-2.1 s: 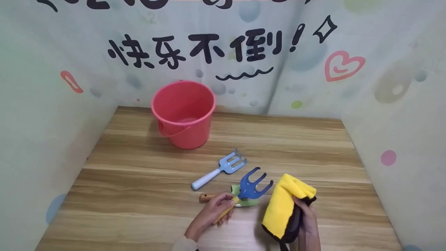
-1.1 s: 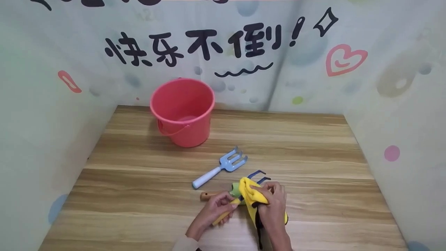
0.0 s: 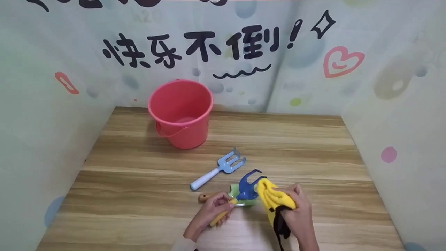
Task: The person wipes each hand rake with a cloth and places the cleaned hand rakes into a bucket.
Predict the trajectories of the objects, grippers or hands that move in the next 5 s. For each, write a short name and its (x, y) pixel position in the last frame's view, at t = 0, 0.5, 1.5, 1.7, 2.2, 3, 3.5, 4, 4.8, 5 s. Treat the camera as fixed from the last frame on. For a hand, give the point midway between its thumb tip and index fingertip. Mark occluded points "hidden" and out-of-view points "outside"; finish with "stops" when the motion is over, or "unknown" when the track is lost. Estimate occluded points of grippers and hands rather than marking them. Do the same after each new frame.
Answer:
dark blue hand rake with yellow handle: (239, 197) (237, 204) (242, 204) (242, 202) (238, 201) (241, 204) (239, 200) (237, 192) (185, 113) (187, 115)
yellow and black cloth: (276, 204) (253, 205) (270, 199) (278, 199) (258, 208) (265, 203) (292, 195) hidden hidden (287, 204)
left hand: (232, 198) (233, 202) (233, 204) (233, 204) (233, 200) (232, 205) (232, 201) (230, 194) (181, 117) (180, 110)
right hand: (277, 193) (250, 192) (266, 187) (275, 185) (256, 195) (264, 187) (297, 184) unknown

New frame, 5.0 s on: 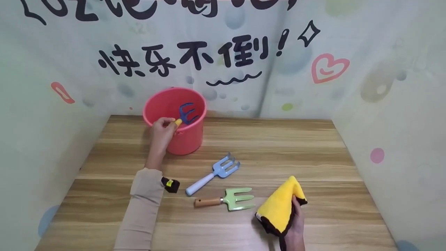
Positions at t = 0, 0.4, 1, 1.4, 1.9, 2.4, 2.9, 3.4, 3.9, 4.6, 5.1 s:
dark blue hand rake with yellow handle: (180, 121) (169, 123) stops
yellow and black cloth: (281, 206) (281, 207) (281, 207) (280, 207) (280, 207) (275, 206) (254, 208) (244, 208) (245, 209) (261, 198) (253, 209)
green hand fork with wooden handle: (224, 200) (224, 200) (224, 200) (224, 200) (225, 203) (224, 194) (234, 194) (231, 189) (232, 190) (233, 196) (230, 191)
left hand: (174, 116) (176, 116) (183, 123) (221, 182) (222, 200) (227, 190) (236, 192) (233, 191) stops
right hand: (290, 188) (289, 188) (289, 189) (289, 188) (289, 188) (283, 186) (256, 186) (242, 184) (248, 186) (264, 175) (251, 183)

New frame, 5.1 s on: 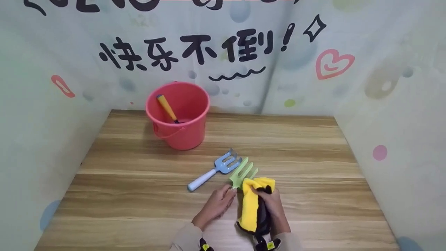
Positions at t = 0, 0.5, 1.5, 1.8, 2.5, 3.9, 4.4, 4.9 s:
yellow and black cloth: (255, 205) (244, 205) (264, 192) (258, 200) (249, 205) (255, 203) (249, 207) (249, 202)
right hand: (254, 179) (245, 181) (267, 169) (256, 176) (247, 179) (252, 179) (243, 184) (249, 178)

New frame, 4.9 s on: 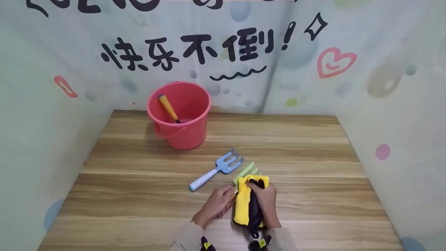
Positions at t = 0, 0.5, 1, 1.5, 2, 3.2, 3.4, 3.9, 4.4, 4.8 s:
yellow and black cloth: (250, 202) (255, 195) (270, 189) (250, 202) (248, 200) (265, 192) (248, 206) (251, 202) (257, 197) (264, 193)
right hand: (251, 177) (259, 173) (274, 164) (247, 178) (247, 175) (267, 168) (245, 181) (248, 177) (258, 172) (266, 166)

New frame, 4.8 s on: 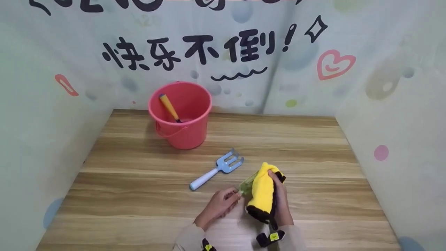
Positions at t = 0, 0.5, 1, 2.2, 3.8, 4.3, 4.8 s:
yellow and black cloth: (264, 192) (271, 194) (254, 204) (274, 192) (261, 199) (268, 194) (275, 189)
green hand fork with wooden handle: (240, 192) (235, 190) (234, 184) (240, 191) stops
left hand: (239, 193) (235, 186) (236, 183) (241, 188) (239, 192) stops
right hand: (266, 167) (278, 170) (253, 181) (283, 174) (268, 177) unknown

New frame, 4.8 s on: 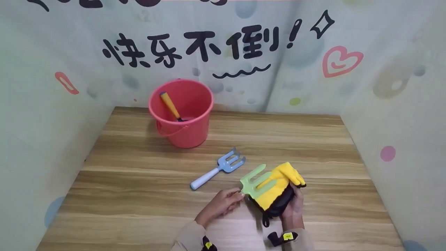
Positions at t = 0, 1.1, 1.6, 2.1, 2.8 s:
yellow and black cloth: (277, 190) (261, 201) hidden hidden (254, 201)
right hand: (287, 172) (266, 182) unknown

